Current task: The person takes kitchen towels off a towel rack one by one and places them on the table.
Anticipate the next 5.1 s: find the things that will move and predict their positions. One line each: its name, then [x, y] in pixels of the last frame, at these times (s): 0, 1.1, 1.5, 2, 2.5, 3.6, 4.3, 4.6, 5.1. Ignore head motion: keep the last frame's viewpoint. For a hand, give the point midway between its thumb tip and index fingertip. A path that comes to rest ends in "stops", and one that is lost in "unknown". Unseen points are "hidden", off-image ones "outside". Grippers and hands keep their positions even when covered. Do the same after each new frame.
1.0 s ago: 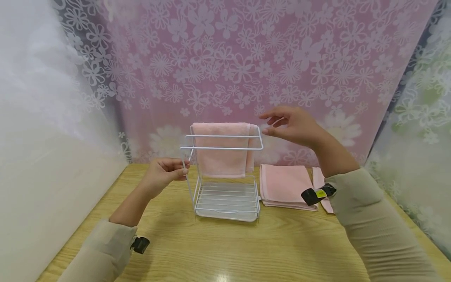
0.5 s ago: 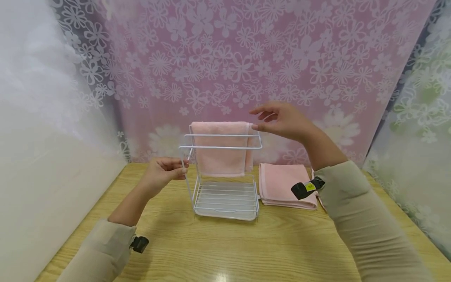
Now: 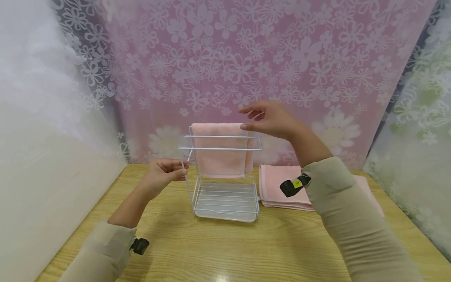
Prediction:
pink kitchen towel: [223, 150] [223, 150] [223, 150] [222, 150] [224, 148] [227, 132] [229, 134] [231, 137] [248, 127]
right hand: [245, 121] [232, 124] [229, 126] [228, 130] [229, 126] [237, 108] [245, 119] [248, 124] [269, 109]

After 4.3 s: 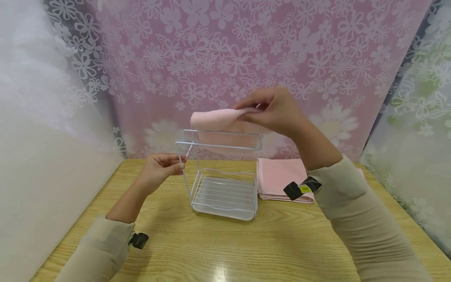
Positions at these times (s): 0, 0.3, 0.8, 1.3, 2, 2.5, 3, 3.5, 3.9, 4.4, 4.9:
pink kitchen towel: [226, 128] [228, 132] [245, 122] [262, 113] [298, 115] [308, 142] [308, 161] [303, 179] [296, 202] [291, 214] [304, 219]
white wire towel rack: [223, 172] [222, 172] [222, 172] [222, 173] [222, 171] [219, 165] stops
right hand: [242, 113] [245, 117] [266, 102] [293, 91] [327, 93] [327, 111] [323, 132] [313, 150] [304, 169] [307, 188] [329, 200]

